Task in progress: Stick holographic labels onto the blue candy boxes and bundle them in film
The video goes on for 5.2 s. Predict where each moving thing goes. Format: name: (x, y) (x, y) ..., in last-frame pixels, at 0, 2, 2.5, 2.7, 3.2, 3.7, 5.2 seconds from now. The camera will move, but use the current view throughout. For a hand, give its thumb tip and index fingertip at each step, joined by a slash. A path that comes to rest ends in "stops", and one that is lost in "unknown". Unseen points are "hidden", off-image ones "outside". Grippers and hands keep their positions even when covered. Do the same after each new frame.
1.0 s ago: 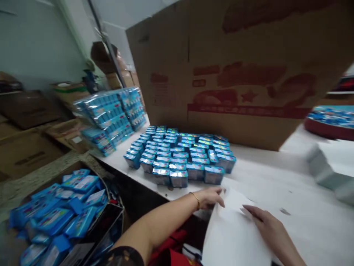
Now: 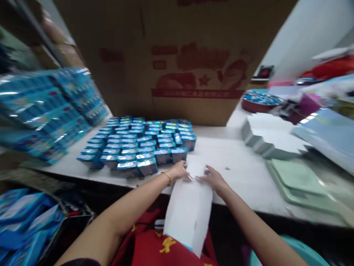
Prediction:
white and blue cardboard tray: (189, 207) hidden (211, 179) (211, 180) (215, 180) (211, 187) (209, 175)
left hand: (190, 176)/(189, 166) (208, 203)/(210, 187) (206, 194)/(209, 182) (205, 192)/(202, 190) (210, 190)/(205, 182) (202, 177)/(202, 175) (169, 169)/(171, 162)

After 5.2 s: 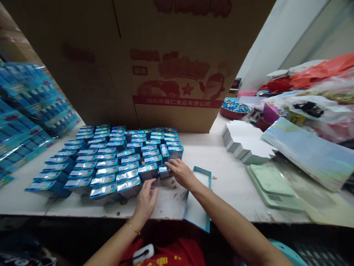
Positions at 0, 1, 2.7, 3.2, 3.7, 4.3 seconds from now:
blue candy box: (165, 171) (206, 166) (211, 161) stops
blue candy box: (164, 151) (166, 154) (212, 169) stops
bunch of four blue candy boxes: (174, 146) (174, 146) (174, 146) (172, 145) (172, 145) (192, 206)
left hand: (156, 189)/(157, 180) (160, 153)/(169, 149) (177, 150)/(171, 143) unknown
right hand: (172, 171)/(164, 163) (209, 167)/(207, 158) (202, 151)/(200, 145) (177, 135)/(176, 134) (179, 133)/(174, 135) (215, 206)/(215, 187)

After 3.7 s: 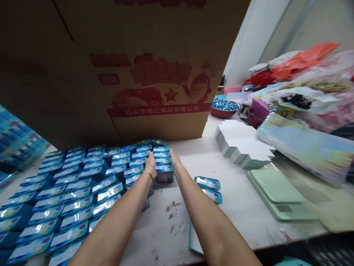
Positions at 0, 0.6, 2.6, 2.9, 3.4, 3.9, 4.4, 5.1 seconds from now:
white and blue cardboard tray: (195, 232) (195, 232) (195, 232) (195, 232) (195, 232) (195, 232) (210, 225) (209, 232)
bunch of four blue candy boxes: (163, 163) outside (212, 236) (215, 235) (217, 234) (215, 230) (210, 225) (210, 224)
left hand: (152, 150)/(160, 151) (179, 256)/(172, 221) unknown
right hand: (169, 148)/(164, 151) outside/(222, 237) (217, 225)/(214, 203) (223, 208)/(218, 191) (218, 209)/(211, 189) (220, 214)/(212, 196) outside/(208, 248) outside/(214, 258)

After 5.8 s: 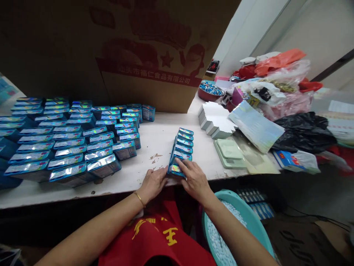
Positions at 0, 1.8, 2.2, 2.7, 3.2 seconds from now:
white and blue cardboard tray: (179, 157) (163, 163) (161, 166) stops
blue candy box: (186, 132) (163, 134) stops
blue candy box: (185, 137) (163, 141) stops
bunch of four blue candy boxes: (181, 156) (163, 162) stops
clear plastic film sleeve: hidden (260, 156) (220, 141) (188, 156) (149, 140)
clear plastic film sleeve: hidden hidden (220, 144) (192, 164) (189, 158)
left hand: (166, 179)/(171, 169) (157, 164)/(156, 156) (187, 154)/(181, 136) (175, 150)/(173, 153) (137, 137)/(140, 135)
right hand: (182, 177)/(176, 160) (257, 158)/(255, 159) (250, 147)/(246, 145) (219, 159)/(200, 157) (195, 166)/(192, 160)

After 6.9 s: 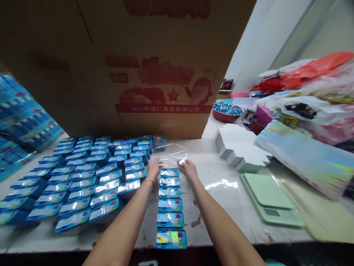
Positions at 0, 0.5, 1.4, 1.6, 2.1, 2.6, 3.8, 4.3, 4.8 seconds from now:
white and blue cardboard tray: (170, 211) (170, 211) (170, 211) (170, 211) (170, 211) (170, 211) (170, 211) (166, 251) (146, 238)
blue candy box: (169, 173) (169, 173) (169, 173) (169, 173) (169, 173) (169, 173) (169, 173) (175, 198) (169, 201)
blue candy box: (170, 182) (170, 182) (170, 182) (170, 182) (170, 182) (170, 182) (170, 182) (173, 211) (161, 208)
bunch of four blue candy boxes: (170, 214) (170, 214) (170, 214) (170, 214) (170, 214) (170, 214) (170, 214) (165, 261) (132, 234)
clear plastic film sleeve: (169, 155) (171, 167) (173, 182) (173, 179) (173, 177) (172, 182) (167, 224) (167, 228) (147, 220)
left hand: (159, 158)/(162, 158) (166, 178)/(165, 179) (159, 198)/(156, 180) (160, 191)/(161, 188) (162, 185)/(162, 188) (158, 199)/(157, 199) outside/(148, 254) outside/(143, 261) (105, 224)/(104, 211)
right hand: (182, 158)/(182, 161) (183, 180)/(179, 182) (192, 204)/(193, 191) (186, 194)/(184, 194) (188, 193)/(186, 197) (188, 204)/(187, 207) outside outside outside

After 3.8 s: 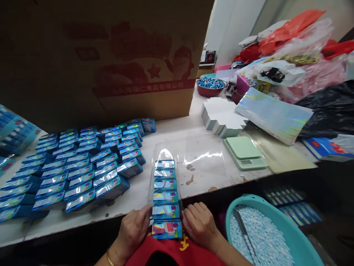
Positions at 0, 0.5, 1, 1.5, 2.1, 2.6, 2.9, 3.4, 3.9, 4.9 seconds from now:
white and blue cardboard tray: (166, 201) (166, 201) (150, 198) (151, 200) (149, 203) (148, 202) (146, 197) (176, 135) (174, 126) (174, 126)
blue candy box: (165, 165) (168, 164) (165, 168) (165, 172) (166, 171) (164, 171) (164, 170) (191, 122) (187, 115) (187, 115)
blue candy box: (165, 174) (168, 173) (160, 174) (160, 177) (160, 177) (158, 177) (158, 177) (185, 124) (181, 116) (181, 116)
bunch of four blue candy boxes: (166, 205) (166, 203) (139, 193) (142, 196) (140, 197) (136, 197) (135, 195) (169, 128) (169, 119) (169, 119)
clear plastic film sleeve: (165, 188) (166, 191) (149, 190) (150, 193) (147, 195) (145, 194) (143, 191) (176, 128) (173, 119) (173, 119)
left hand: (148, 218)/(152, 207) (144, 226)/(150, 212) (110, 197)/(107, 188) (100, 228)/(110, 222) (111, 216)/(118, 208) (102, 220)/(112, 215) (113, 211)/(115, 215) (158, 116)/(155, 122) (161, 112)/(157, 110) (162, 192)/(165, 183)
right hand: (185, 215)/(188, 223) (185, 239)/(187, 245) (120, 241)/(126, 242) (169, 164)/(170, 165) (168, 171)/(169, 175) (169, 167)/(168, 172) (168, 162)/(170, 165) (195, 111)/(197, 115) (192, 128)/(191, 125) (227, 125)/(230, 126)

